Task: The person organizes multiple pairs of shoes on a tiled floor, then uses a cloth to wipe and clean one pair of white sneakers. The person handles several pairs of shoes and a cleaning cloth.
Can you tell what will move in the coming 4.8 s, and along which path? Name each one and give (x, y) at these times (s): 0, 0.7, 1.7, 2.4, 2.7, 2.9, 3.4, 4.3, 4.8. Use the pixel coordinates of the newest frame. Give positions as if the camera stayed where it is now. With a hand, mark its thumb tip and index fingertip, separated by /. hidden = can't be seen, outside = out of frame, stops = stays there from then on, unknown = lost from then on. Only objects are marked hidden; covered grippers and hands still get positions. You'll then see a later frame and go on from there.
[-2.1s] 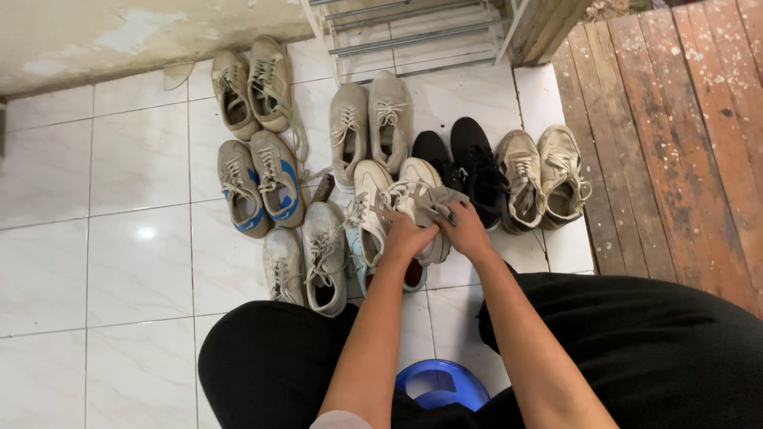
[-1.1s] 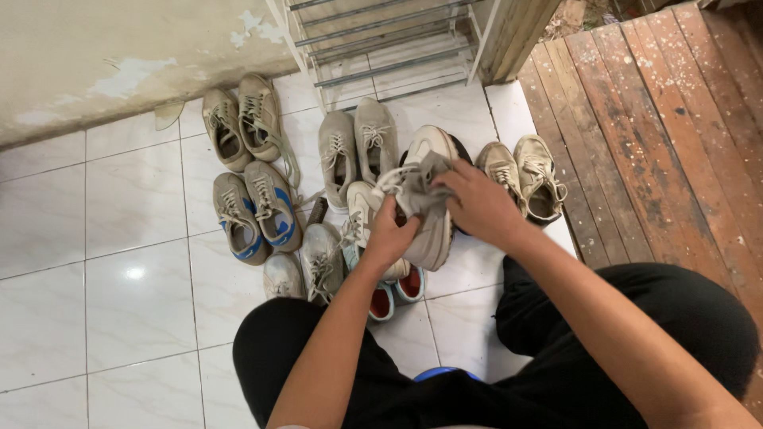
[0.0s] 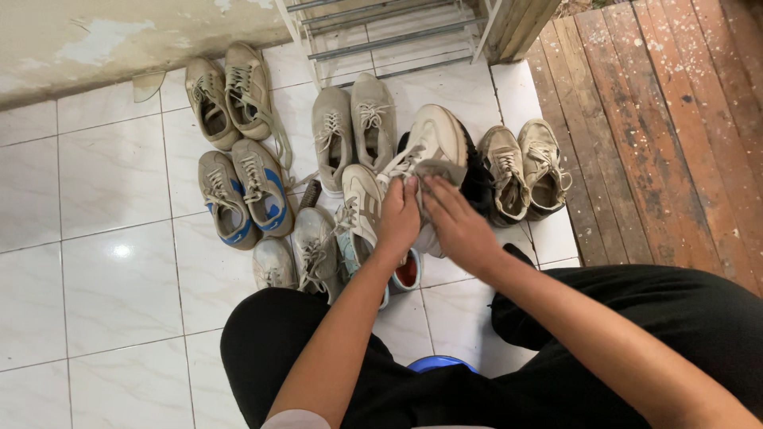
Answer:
white sneaker with brown stripes: (432, 167) (436, 195) (439, 188) (442, 188) (441, 182) (431, 167) (440, 188) (429, 178) (419, 166)
grey cleaning cloth: (439, 182) (438, 159) (437, 149) (456, 149) (441, 171) (426, 196) (450, 133) (434, 153) (416, 180)
left hand: (413, 179)/(414, 190) (432, 204)/(429, 212) (433, 192)/(436, 201) (436, 200)/(440, 204) (438, 194)/(439, 203) (417, 190)/(425, 192) (435, 199)/(434, 210) (427, 198)/(426, 207) (413, 193)/(413, 205)
right hand: (439, 215)/(429, 194) (453, 160)/(452, 129) (449, 151)/(449, 122) (466, 155)/(467, 121) (455, 173)/(449, 141) (431, 224)/(428, 190) (465, 124)/(463, 96) (448, 158)/(443, 129) (425, 199)/(423, 169)

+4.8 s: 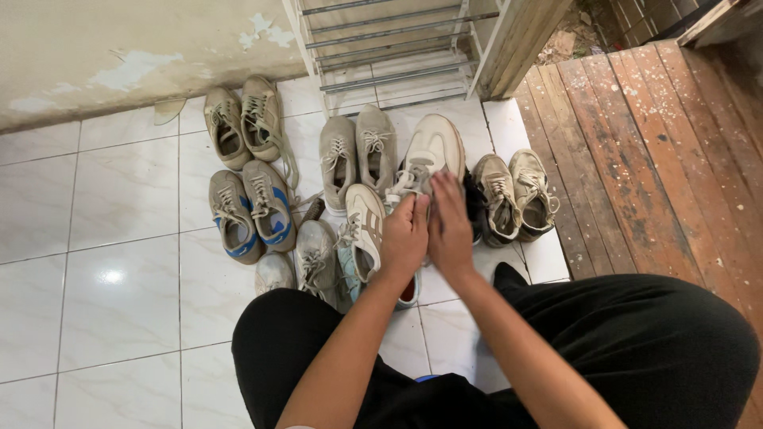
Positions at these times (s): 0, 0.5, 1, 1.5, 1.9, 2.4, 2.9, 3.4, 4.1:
white sneaker with brown stripes: (430, 174) (439, 189) (430, 176) (434, 188) (435, 190) (420, 170) (440, 213) (415, 179) (435, 212)
grey cleaning cloth: (427, 187) (453, 154) (429, 180) (443, 164) (442, 158) (410, 204) (451, 156) (415, 214) (454, 169)
left hand: (425, 196)/(424, 211) (443, 208)/(438, 218) (427, 202)/(428, 213) (435, 204)/(428, 219) (432, 201)/(431, 214) (392, 187)/(402, 193) (413, 197)/(420, 202) (385, 188)/(396, 189) (414, 201)/(422, 206)
right hand: (435, 205)/(434, 178) (470, 154)/(465, 129) (440, 197)/(439, 166) (446, 166)/(441, 145) (455, 159)/(454, 135) (419, 219)/(416, 194) (462, 151)/(457, 133) (411, 242)/(405, 218) (459, 181)/(460, 161)

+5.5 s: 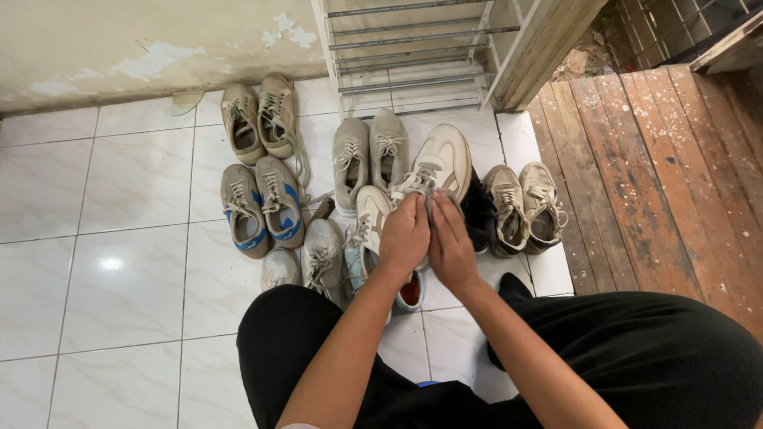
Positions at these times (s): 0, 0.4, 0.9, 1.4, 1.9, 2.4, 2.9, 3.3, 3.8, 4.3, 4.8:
white sneaker with brown stripes: (436, 179) (444, 196) (441, 192) (441, 187) (445, 206) (426, 180) (441, 205) (438, 205) (419, 180) (446, 205) (430, 179)
grey cleaning cloth: (429, 187) (463, 156) (444, 185) (438, 186) (467, 154) (425, 209) (455, 169) (452, 171) (429, 219) (465, 163) (427, 196)
left hand: (424, 196)/(426, 207) (441, 206)/(440, 215) (435, 203)/(433, 215) (426, 197)/(427, 211) (436, 206)/(436, 220) (404, 191)/(416, 197) (422, 198)/(428, 214) (419, 194)/(428, 211) (390, 187)/(405, 195) (434, 204)/(433, 213) (417, 195)/(421, 203)
right hand: (434, 223)/(433, 199) (478, 157)/(474, 137) (459, 196)/(458, 175) (450, 197)/(447, 174) (483, 150)/(482, 132) (425, 238)/(426, 214) (471, 167)/(473, 142) (463, 175)/(461, 156) (419, 246)/(419, 222) (481, 159)/(482, 140) (429, 227)/(429, 203)

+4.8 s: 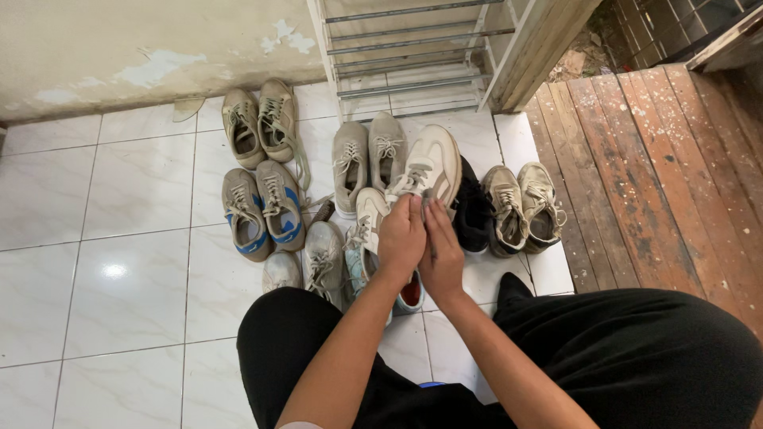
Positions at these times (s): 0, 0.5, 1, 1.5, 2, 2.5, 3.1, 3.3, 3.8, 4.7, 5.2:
white sneaker with brown stripes: (429, 181) (443, 197) (433, 182) (441, 193) (438, 191) (438, 183) (438, 193) (431, 177) (443, 203) (429, 181) (445, 202)
grey cleaning cloth: (427, 198) (457, 162) (428, 188) (453, 174) (451, 164) (430, 188) (451, 166) (424, 187) (454, 168) (421, 190) (458, 141)
left hand: (417, 197)/(421, 205) (441, 214)/(437, 224) (428, 207)/(429, 213) (444, 215)/(442, 222) (438, 210)/(437, 220) (427, 204)/(428, 214) (440, 213)/(440, 222) (421, 202)/(425, 212) (440, 213)/(436, 225) (415, 203)/(422, 213) (440, 213)/(436, 226)
right hand: (430, 229)/(429, 205) (474, 158)/(471, 138) (436, 212)/(436, 188) (471, 169)/(471, 149) (463, 177)/(465, 152) (441, 210)/(441, 185) (463, 179)/(470, 151) (431, 218)/(434, 192) (472, 163)/(473, 141) (426, 222)/(427, 200) (469, 151)/(472, 132)

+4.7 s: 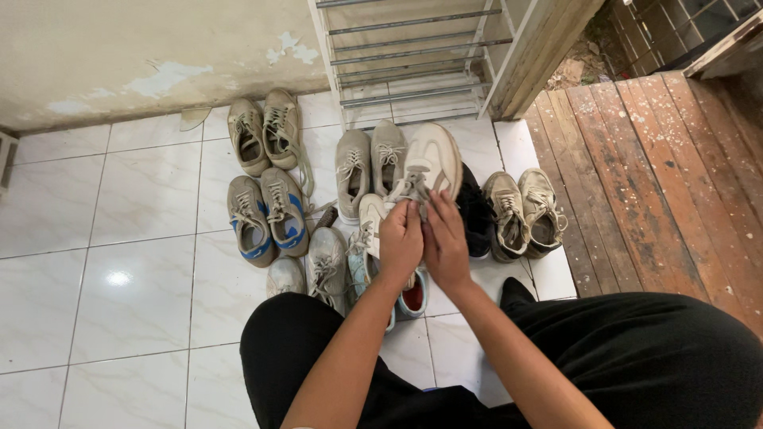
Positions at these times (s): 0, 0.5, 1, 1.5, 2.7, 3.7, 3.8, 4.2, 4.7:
white sneaker with brown stripes: (429, 181) (445, 203) (436, 184) (439, 207) (445, 211) (433, 209) (437, 212) (428, 195) (433, 190)
grey cleaning cloth: (421, 191) (457, 142) (427, 192) (452, 161) (452, 149) (439, 171) (449, 160) (431, 185) (428, 192)
left hand: (415, 203)/(422, 213) (440, 213)/(437, 226) (424, 207)/(427, 217) (433, 212)/(429, 231) (431, 211)/(433, 229) (415, 206)/(425, 219) (419, 208)/(428, 223) (407, 201)/(421, 211) (412, 205)/(421, 215)
right hand: (427, 222)/(427, 200) (468, 151)/(471, 133) (433, 222)/(433, 200) (466, 168)/(467, 147) (468, 158)/(466, 139) (453, 186)/(453, 164) (463, 170)/(463, 149) (441, 216)/(441, 193) (439, 219)/(435, 199)

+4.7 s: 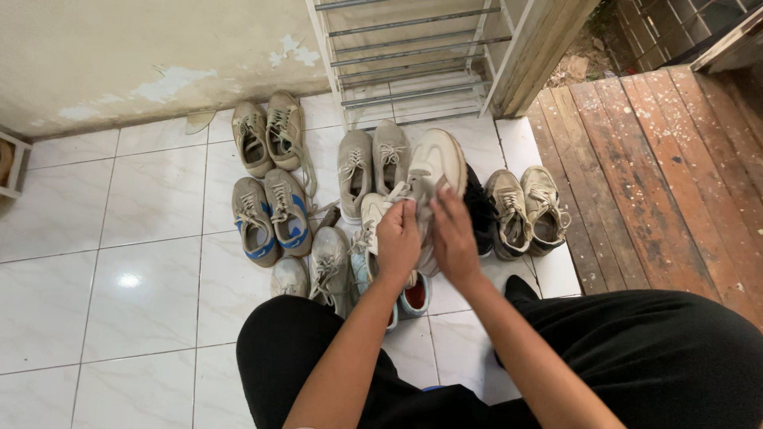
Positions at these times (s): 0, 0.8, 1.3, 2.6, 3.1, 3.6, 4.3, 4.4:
white sneaker with brown stripes: (432, 187) (410, 180) (437, 198) (435, 211) (425, 188) (436, 209) (428, 194) (436, 200)
grey cleaning cloth: (427, 189) (408, 198) (453, 135) (445, 163) (433, 202) (443, 153) (432, 205) (429, 192)
left hand: (411, 202)/(420, 213) (404, 202)/(407, 210) (432, 217)/(430, 227) (434, 217)/(433, 227) (411, 203)/(416, 212) (431, 214)/(427, 228) (415, 210)/(419, 218) (424, 214)/(425, 223)
right hand: (438, 216)/(433, 196) (416, 233)/(414, 216) (467, 152)/(465, 129) (459, 183)/(460, 157) (427, 227)/(423, 207) (466, 167)/(462, 145) (428, 230)/(428, 210) (438, 216)/(436, 196)

